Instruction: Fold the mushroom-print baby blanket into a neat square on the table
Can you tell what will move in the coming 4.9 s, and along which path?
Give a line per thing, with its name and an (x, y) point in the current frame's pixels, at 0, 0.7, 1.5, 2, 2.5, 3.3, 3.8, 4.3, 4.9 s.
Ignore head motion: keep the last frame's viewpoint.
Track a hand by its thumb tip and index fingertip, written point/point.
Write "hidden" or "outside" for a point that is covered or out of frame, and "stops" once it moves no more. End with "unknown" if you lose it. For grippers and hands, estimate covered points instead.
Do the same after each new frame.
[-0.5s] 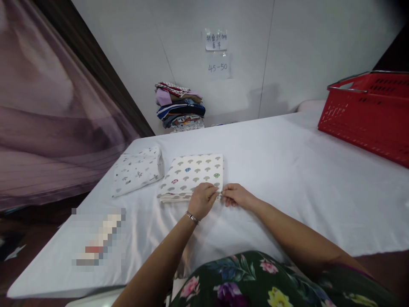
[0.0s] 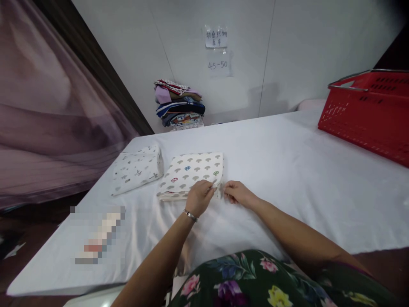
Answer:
left hand: (215, 188)/(215, 189) (215, 192)/(215, 191) (207, 182)/(207, 181) (213, 193)/(218, 187) (214, 196)/(216, 193) (168, 197)/(175, 189) (164, 201)/(171, 194) (162, 195)/(170, 189) (171, 185)/(172, 181)
right hand: (222, 189)/(225, 192) (218, 193)/(223, 196) (219, 189)/(219, 191) (226, 175)/(224, 176) (217, 200)/(209, 188) (219, 197)/(212, 195) (218, 198)/(213, 199) (198, 203)/(188, 191) (202, 176)/(199, 168)

